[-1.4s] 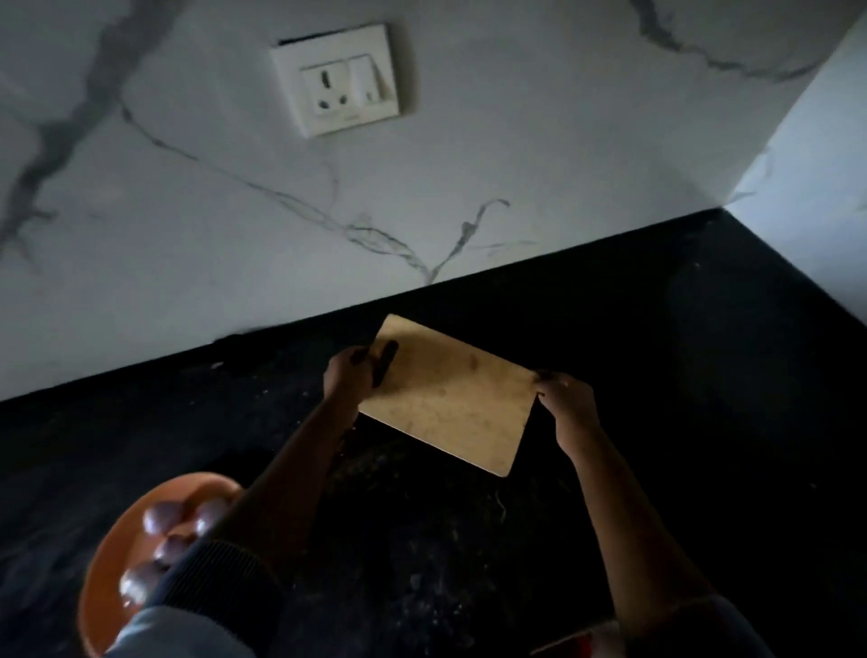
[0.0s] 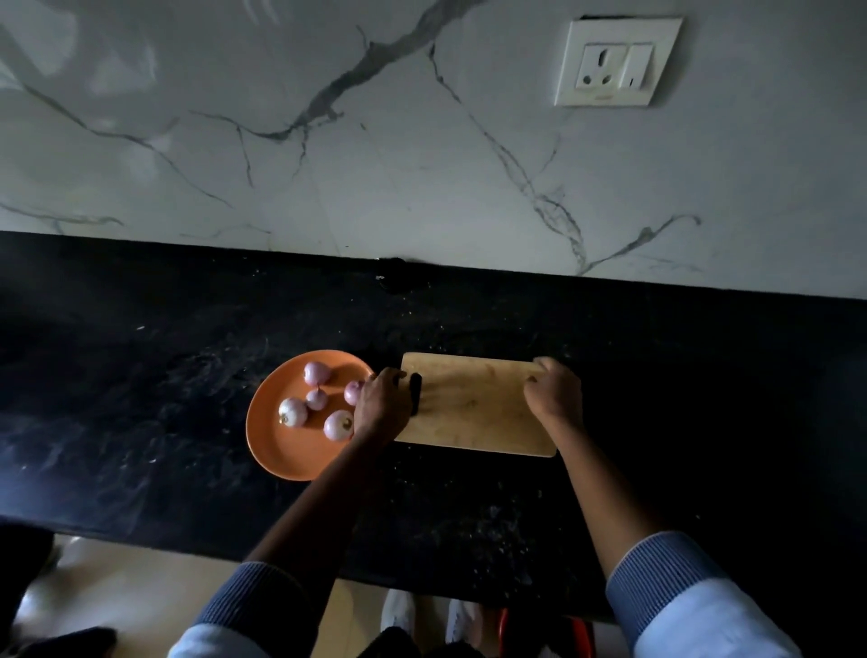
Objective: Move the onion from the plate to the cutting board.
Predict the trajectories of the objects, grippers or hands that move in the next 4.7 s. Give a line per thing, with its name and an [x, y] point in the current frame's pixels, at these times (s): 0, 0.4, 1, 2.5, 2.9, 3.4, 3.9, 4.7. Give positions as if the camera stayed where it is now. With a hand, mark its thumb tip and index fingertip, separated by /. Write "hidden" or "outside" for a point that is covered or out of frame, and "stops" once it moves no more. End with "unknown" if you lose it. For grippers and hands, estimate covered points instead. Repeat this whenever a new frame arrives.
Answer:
whitish peeled onion: [293, 412] [292, 410] [291, 406] [470, 371] stops
pink peeled onion: [354, 393] [354, 393] [358, 383] [500, 380] stops
small peeled onion: [316, 399] [316, 399] [316, 399] [316, 399] [316, 399] [314, 398] [313, 398] [468, 397]
pink peeled onion: [316, 373] [316, 373] [316, 373] [316, 373] [316, 373] [320, 373] [325, 374] [510, 409]
left hand: [410, 378]/[403, 378] [327, 379]/[331, 363] [300, 410]/[285, 389] [465, 388]/[472, 354] [463, 388]/[468, 349] [333, 354]/[333, 336] [315, 411]/[306, 388] [473, 399]/[463, 386]
right hand: [537, 379]/[538, 358] [382, 373]/[379, 354] [357, 391]/[347, 373] [490, 389]/[501, 361] [482, 398]/[498, 356] [386, 356]/[385, 329] [325, 375]/[309, 363] [494, 418]/[517, 406]

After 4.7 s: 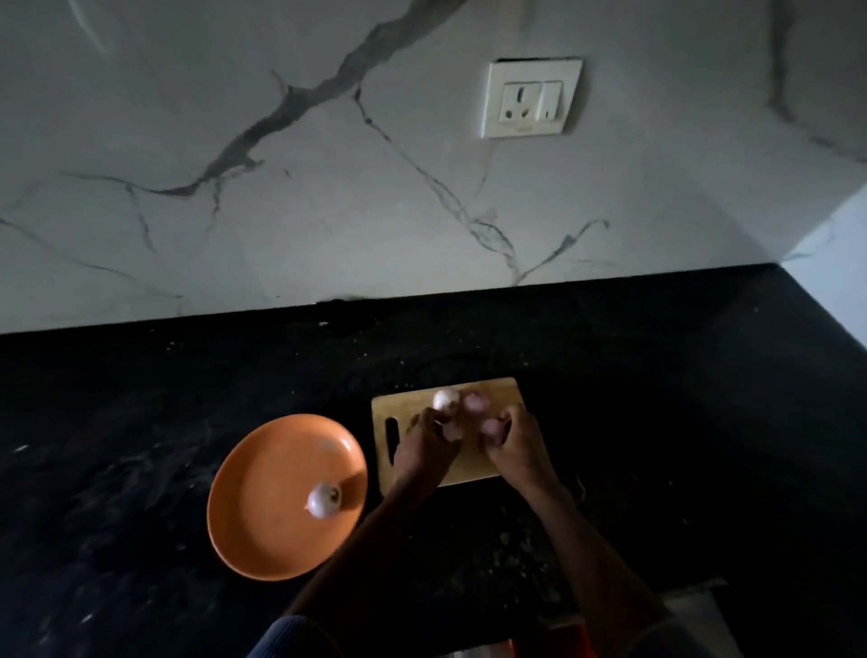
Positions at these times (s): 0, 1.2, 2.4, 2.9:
large pale pink onion: [324, 501] [324, 501] [470, 455] [463, 450]
left hand: [458, 431]/[443, 419] [294, 465]/[291, 448] [432, 458]/[429, 444] [428, 464]/[427, 449]
right hand: [481, 443]/[498, 425] [333, 485]/[328, 443] [463, 464]/[466, 429] [460, 460]/[472, 435]

